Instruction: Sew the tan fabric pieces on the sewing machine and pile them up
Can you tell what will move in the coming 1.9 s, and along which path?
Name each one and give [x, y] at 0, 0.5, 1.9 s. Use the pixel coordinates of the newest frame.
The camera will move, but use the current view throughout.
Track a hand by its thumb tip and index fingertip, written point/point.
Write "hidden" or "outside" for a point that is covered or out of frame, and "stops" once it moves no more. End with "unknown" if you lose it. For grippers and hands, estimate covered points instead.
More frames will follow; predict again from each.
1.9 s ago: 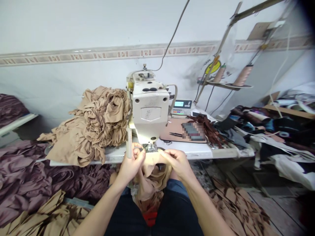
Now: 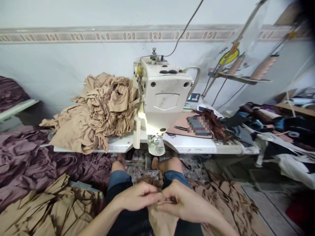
tan fabric piece: [161, 216] [154, 189] [160, 157]
left hand: [162, 195]/[153, 205] [150, 178]/[154, 170] [152, 139]/[147, 137]
right hand: [156, 204]/[165, 216] [165, 173]/[169, 185] [172, 141]/[172, 148]

